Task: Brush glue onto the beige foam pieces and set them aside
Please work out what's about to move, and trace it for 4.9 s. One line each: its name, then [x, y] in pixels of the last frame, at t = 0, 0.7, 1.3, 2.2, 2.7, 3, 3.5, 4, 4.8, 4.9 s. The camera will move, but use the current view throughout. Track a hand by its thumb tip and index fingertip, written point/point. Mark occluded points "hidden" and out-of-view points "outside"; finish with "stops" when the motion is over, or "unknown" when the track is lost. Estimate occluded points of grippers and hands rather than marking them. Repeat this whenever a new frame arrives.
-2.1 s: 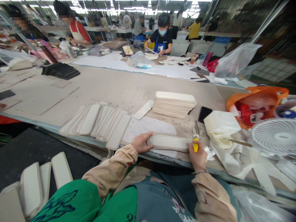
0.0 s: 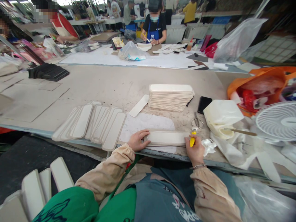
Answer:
yellow-handled glue brush: [192, 139] [193, 139] [192, 139] [192, 139] [192, 138] [192, 138] [192, 138] [193, 139] [166, 139] [170, 139]
right hand: [186, 138]/[190, 137] [186, 138]/[190, 136] [186, 138]/[190, 137] [186, 138]/[190, 137] [186, 138]/[189, 136] [186, 138]/[189, 136] [186, 138]/[189, 136] [186, 138]/[190, 136] [161, 145]/[162, 141] [166, 144]/[167, 140]

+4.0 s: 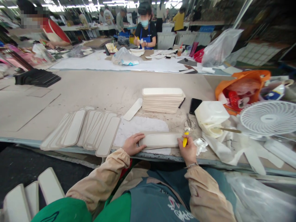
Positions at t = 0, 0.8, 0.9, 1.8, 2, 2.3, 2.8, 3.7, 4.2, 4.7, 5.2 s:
yellow-handled glue brush: [185, 139] [160, 141] [164, 140] [197, 138] [213, 131] [241, 123] [234, 132] [240, 133] [239, 133] [237, 137] [234, 136]
beige foam piece with white face: [162, 140] [159, 140] [159, 139] [163, 138] [175, 136] [178, 129] [178, 141] [178, 149] [178, 151] stops
left hand: [145, 146]/[145, 137] [145, 145]/[145, 137] [145, 145]/[145, 137] [143, 145]/[143, 133] [141, 138]/[138, 126] [139, 128]/[147, 125] [153, 152]/[153, 134] [154, 157]/[157, 143] [156, 161]/[158, 149] [165, 167]/[165, 159] [164, 168]/[165, 158]
right hand: [179, 139]/[183, 137] [156, 147]/[157, 143] [160, 146]/[161, 142] [187, 138]/[194, 137] [196, 135]/[210, 133] [220, 128]/[237, 122] [215, 132]/[231, 130] [219, 133]/[231, 132] [219, 134]/[231, 132] [217, 133]/[229, 133] [213, 133]/[224, 133]

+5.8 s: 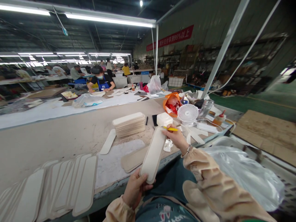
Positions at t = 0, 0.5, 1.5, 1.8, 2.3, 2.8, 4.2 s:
yellow-handled glue brush: [170, 129] [170, 131] [166, 135] [166, 135] [170, 135] [170, 140] [153, 116]
beige foam piece with white face: [154, 155] [155, 156] [153, 159] [152, 158] [155, 160] [156, 162] [131, 127]
left hand: [149, 173]/[150, 169] [149, 171]/[152, 171] [149, 173]/[151, 172] [149, 172]/[151, 171] [151, 173]/[152, 174] [153, 171]/[154, 173] [117, 132]/[117, 135]
right hand: [163, 131]/[168, 129] [163, 132]/[168, 131] [159, 139]/[164, 136] [158, 139]/[164, 136] [164, 136]/[168, 136] [166, 140]/[169, 141] [147, 118]/[152, 117]

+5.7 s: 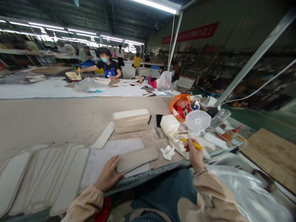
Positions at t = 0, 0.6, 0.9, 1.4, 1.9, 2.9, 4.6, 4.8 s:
yellow-handled glue brush: [191, 142] [138, 156] [140, 156] [144, 165] [137, 162] [153, 155] [158, 150] [144, 158]
plain beige foam pieces: [137, 159] [134, 161] stops
right hand: [188, 139]/[187, 142] [137, 153]/[136, 157] [138, 153]/[140, 156] [141, 164]/[142, 165] [137, 159]/[135, 163] [151, 155]/[150, 155] [155, 149]/[154, 149] [145, 156]/[144, 156]

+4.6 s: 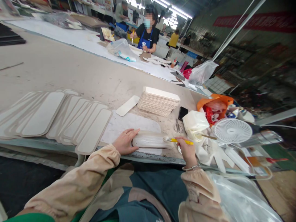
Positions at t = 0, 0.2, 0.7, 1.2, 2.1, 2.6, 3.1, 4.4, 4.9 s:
yellow-handled glue brush: [179, 141] [164, 143] [173, 141] [184, 142] hidden hidden [170, 141] hidden hidden
plain beige foam pieces: [153, 140] [151, 141] [152, 140] [153, 141] [154, 140] [153, 140] [151, 140] [145, 135] [145, 135]
right hand: [177, 139]/[174, 138] [166, 141]/[163, 140] [172, 140]/[168, 139] [183, 140]/[179, 139] unknown

